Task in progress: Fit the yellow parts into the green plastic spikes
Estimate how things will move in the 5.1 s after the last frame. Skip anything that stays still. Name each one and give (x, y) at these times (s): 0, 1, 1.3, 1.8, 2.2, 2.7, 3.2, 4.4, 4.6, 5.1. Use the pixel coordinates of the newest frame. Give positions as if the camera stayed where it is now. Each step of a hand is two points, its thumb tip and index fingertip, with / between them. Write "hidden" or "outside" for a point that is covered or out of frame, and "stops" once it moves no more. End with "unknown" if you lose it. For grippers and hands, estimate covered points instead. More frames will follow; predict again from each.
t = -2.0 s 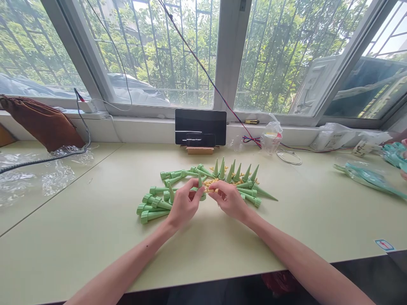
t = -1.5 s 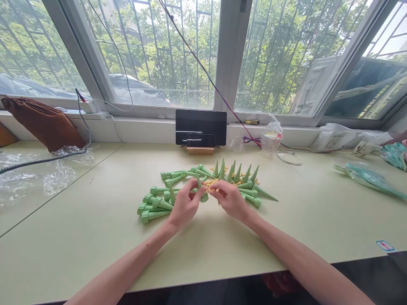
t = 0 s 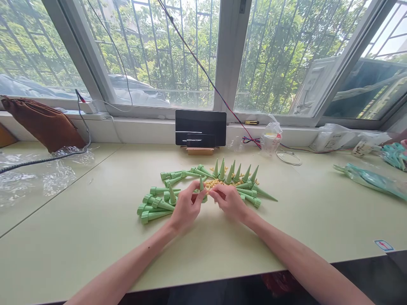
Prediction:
right hand: (210, 192)/(212, 201) (209, 193)/(208, 195) (209, 194)/(209, 196) (209, 195)/(209, 194) (209, 195)/(208, 193) (210, 193)/(212, 201) (209, 196)/(210, 195) (210, 194)/(216, 202) (211, 194)/(219, 203) (208, 196)/(209, 199)

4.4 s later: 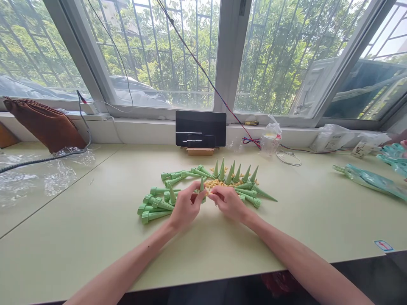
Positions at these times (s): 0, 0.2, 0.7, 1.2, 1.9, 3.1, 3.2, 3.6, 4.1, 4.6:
left hand: (206, 192)/(207, 192) (207, 192)/(207, 192) (206, 192)/(207, 191) (206, 193)/(207, 191) (206, 193)/(207, 192) (207, 193)/(207, 192) (207, 194)/(207, 193) (207, 193)/(207, 193) (208, 192)/(207, 194) (210, 199)/(213, 199)
right hand: (210, 195)/(216, 203) (211, 194)/(219, 203) (208, 196)/(209, 200) (210, 196)/(217, 204) (210, 198)/(221, 202) (210, 196)/(221, 204) (210, 196)/(221, 204) (210, 196)/(221, 205) (213, 187)/(216, 199) (213, 191)/(209, 191)

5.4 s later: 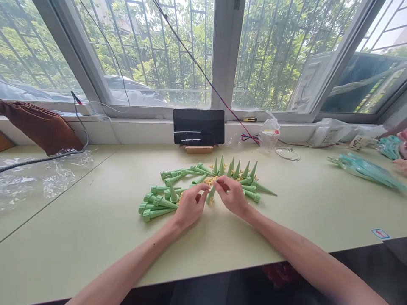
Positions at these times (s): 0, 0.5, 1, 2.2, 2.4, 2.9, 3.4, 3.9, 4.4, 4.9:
green plastic spike: (211, 194) (213, 194) (265, 154) (260, 170) stops
small yellow valve part: (212, 202) (213, 202) (265, 160) (262, 179) stops
left hand: (207, 192)/(211, 192) (208, 192)/(211, 193) (210, 195)/(212, 196) (213, 199)/(216, 201) (213, 200)/(217, 202) (214, 201)/(219, 203) (224, 219)/(226, 224) (237, 218)/(235, 224) (229, 216)/(229, 223) (220, 213)/(223, 219)
right hand: (215, 183)/(216, 188) (214, 187)/(216, 191) (280, 143)/(278, 146) (271, 154)/(270, 156) (254, 162)/(253, 164) (231, 179)/(230, 181) (242, 172)/(242, 176) (245, 175)/(248, 179) (247, 180)/(249, 184) (248, 182)/(246, 184)

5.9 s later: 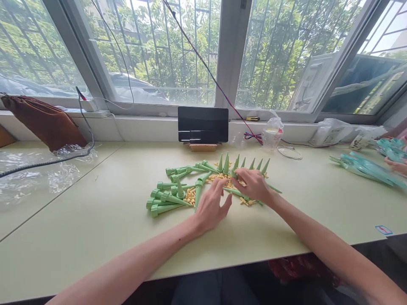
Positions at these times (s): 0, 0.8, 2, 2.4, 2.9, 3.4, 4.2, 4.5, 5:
green plastic spike: (237, 177) (217, 177) (243, 209) (244, 215) (244, 216) (243, 216) (239, 211) (239, 213) (243, 224)
green plastic spike: (236, 192) (236, 192) (242, 196) (231, 199) (222, 198) (213, 194) (205, 192) stops
green plastic spike: (271, 187) (271, 187) (257, 183) hidden hidden hidden hidden hidden hidden
green plastic spike: hidden hidden (249, 193) (241, 193) (230, 193) (219, 189) hidden hidden hidden
left hand: (229, 196)/(232, 183) (224, 185)/(223, 183) (235, 213)/(238, 212) (237, 217)/(243, 216) (239, 217)/(238, 217) (239, 218)/(237, 218) (232, 211)/(237, 211) (232, 212)/(236, 213) (237, 221)/(236, 223)
right hand: (234, 178)/(235, 179) (232, 170)/(232, 177) (244, 200)/(243, 184) (238, 207)/(234, 189) (232, 210)/(226, 190) (220, 201)/(217, 185) (202, 197)/(207, 181) (199, 194)/(204, 182) (215, 172)/(213, 173)

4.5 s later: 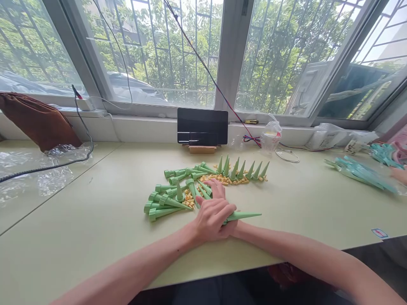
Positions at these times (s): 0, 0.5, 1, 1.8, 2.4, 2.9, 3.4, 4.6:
green plastic spike: (240, 216) (244, 228) (250, 230) (244, 218) (238, 207) (239, 207) (237, 212) (243, 224)
green plastic spike: (209, 168) (209, 168) (209, 168) (209, 168) (209, 168) (209, 168) hidden (199, 180)
left hand: (233, 215)/(237, 216) (238, 225)/(237, 226) (238, 232)/(237, 233) (240, 222)/(238, 222) (235, 211)/(234, 211) (237, 210)/(239, 211) (236, 215)/(237, 218) (237, 224)/(238, 226)
right hand: (199, 197)/(204, 184) (215, 174)/(213, 175) (188, 167)/(187, 163) (175, 175)/(179, 182) (191, 166)/(188, 166) (229, 179)/(223, 179) (206, 167)/(203, 165) (196, 177)/(196, 179)

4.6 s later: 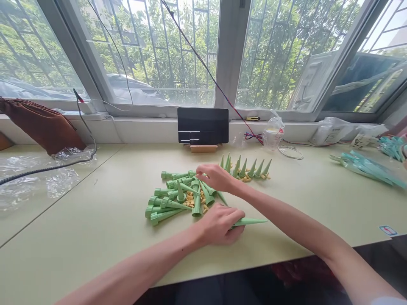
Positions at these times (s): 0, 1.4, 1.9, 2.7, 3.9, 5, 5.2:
green plastic spike: (245, 222) (247, 216) (247, 217) (247, 217) (249, 221) (247, 218) (242, 209)
left hand: (239, 223)/(240, 224) (242, 219)/(241, 220) (242, 220)/(242, 221) (242, 221)/(241, 221) (243, 223)/(241, 224) (243, 221)/(240, 223) (241, 211)/(239, 216)
right hand: (197, 176)/(198, 178) (216, 185)/(213, 176) (216, 188)/(212, 178) (217, 187)/(214, 178) (248, 180)/(245, 173) (237, 189)/(230, 185) (233, 189)/(226, 185)

